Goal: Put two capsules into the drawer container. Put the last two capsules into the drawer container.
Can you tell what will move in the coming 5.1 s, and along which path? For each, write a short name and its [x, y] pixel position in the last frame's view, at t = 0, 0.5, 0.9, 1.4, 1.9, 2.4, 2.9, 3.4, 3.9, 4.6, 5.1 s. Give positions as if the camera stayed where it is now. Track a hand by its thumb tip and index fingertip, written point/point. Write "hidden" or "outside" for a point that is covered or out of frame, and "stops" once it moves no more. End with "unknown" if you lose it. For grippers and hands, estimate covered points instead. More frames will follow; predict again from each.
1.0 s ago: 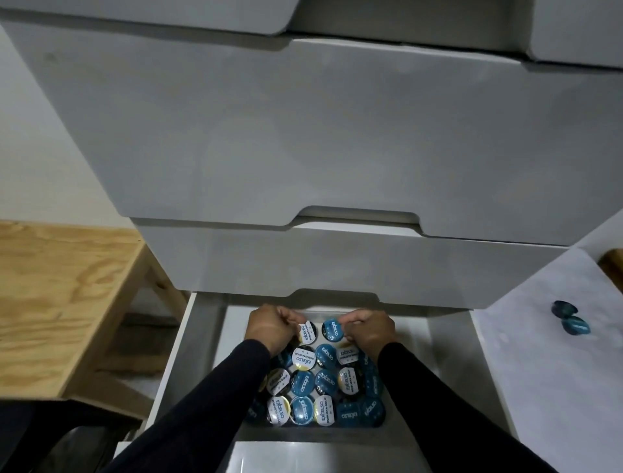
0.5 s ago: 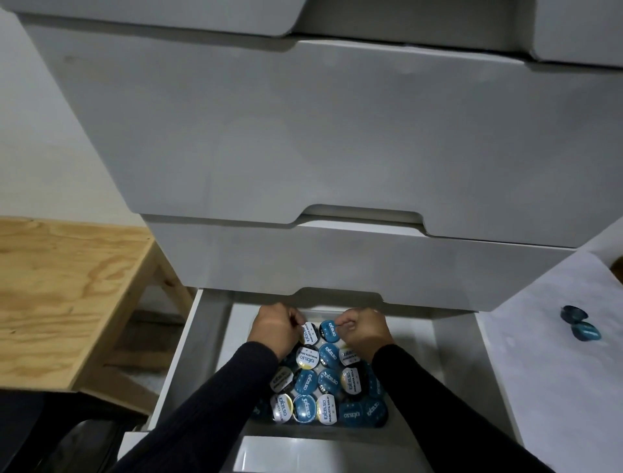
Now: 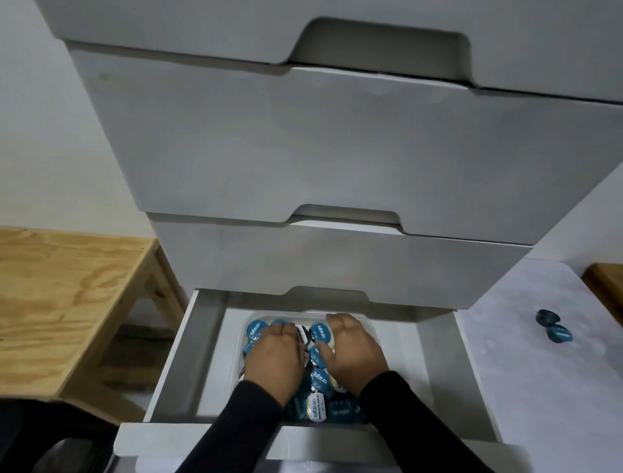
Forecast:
blue-lidded capsule: [547, 318] [547, 318] [547, 318] [547, 318] [550, 316] [546, 322] [549, 328] [597, 325] [491, 327] [345, 329] [338, 329]
blue-lidded capsule: [559, 334] [559, 334] [559, 334] [559, 334] [564, 332] [553, 338] [569, 344] outside [533, 344] [368, 331] [357, 332]
left hand: [300, 334]/[295, 321] [367, 348]/[348, 315] [546, 396]/[525, 359] [584, 377]/[566, 345] [561, 313]/[559, 306] [551, 325]/[559, 320] [544, 325]/[554, 321] [594, 331]/[599, 321] [488, 337]/[489, 323] [333, 333]/[336, 325] [328, 331]/[330, 326]
right hand: [318, 335]/[327, 306] [382, 357]/[387, 320] [553, 397]/[558, 361] [609, 409]/[615, 387] [571, 331]/[566, 325] [563, 337]/[556, 330] [583, 346]/[576, 339] outside [547, 346]/[553, 338] [377, 336]/[376, 329] [372, 333]/[363, 328]

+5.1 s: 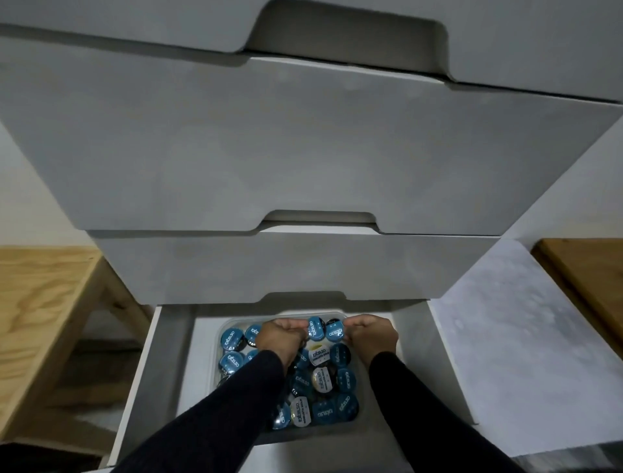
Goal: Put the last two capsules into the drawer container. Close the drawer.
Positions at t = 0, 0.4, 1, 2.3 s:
left hand: [305, 333]/[308, 327] [304, 330]/[308, 330] [308, 332]/[302, 318] [259, 448]/[137, 459]
right hand: [349, 329]/[340, 325] [351, 322]/[341, 328] [348, 336]/[359, 322] [362, 429]/[448, 422]

